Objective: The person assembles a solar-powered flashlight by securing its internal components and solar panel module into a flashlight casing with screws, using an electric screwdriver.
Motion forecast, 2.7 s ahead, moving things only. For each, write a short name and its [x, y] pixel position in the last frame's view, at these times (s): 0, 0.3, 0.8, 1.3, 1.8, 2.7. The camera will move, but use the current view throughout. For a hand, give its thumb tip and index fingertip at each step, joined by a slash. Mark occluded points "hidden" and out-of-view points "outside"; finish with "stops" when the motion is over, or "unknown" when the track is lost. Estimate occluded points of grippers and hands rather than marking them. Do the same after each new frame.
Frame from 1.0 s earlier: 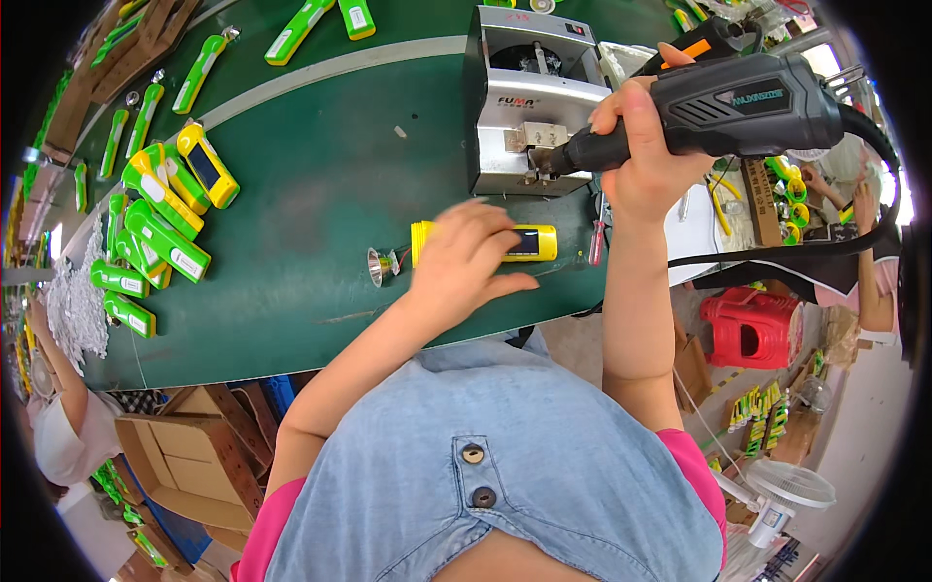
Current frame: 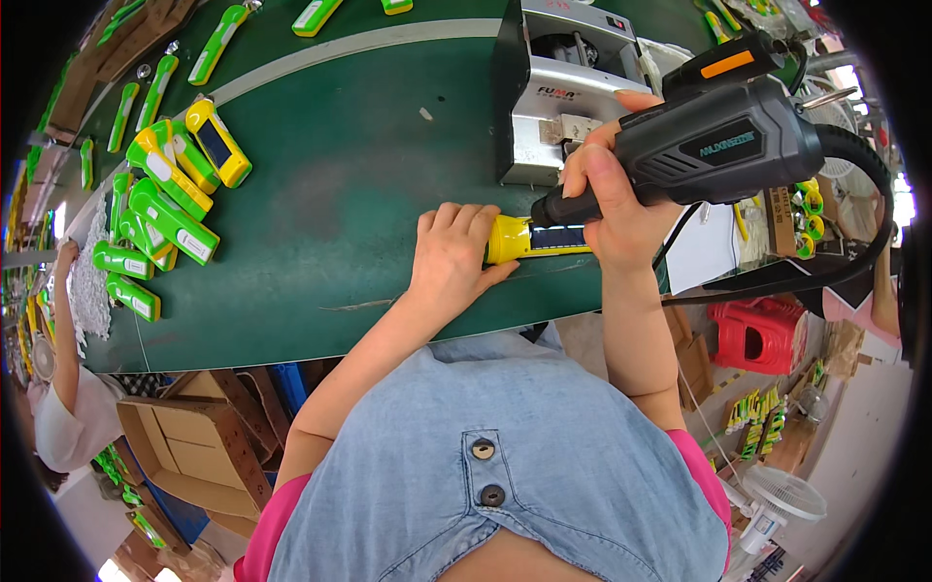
black electric screwdriver: [692, 150] [672, 160] [668, 168] [680, 174] [749, 137] [716, 248]
right hand: [588, 152]/[623, 92] [553, 181]/[627, 80] [536, 184]/[583, 126] [580, 175]/[635, 104] [697, 103]/[725, 62] [616, 228]/[671, 156]

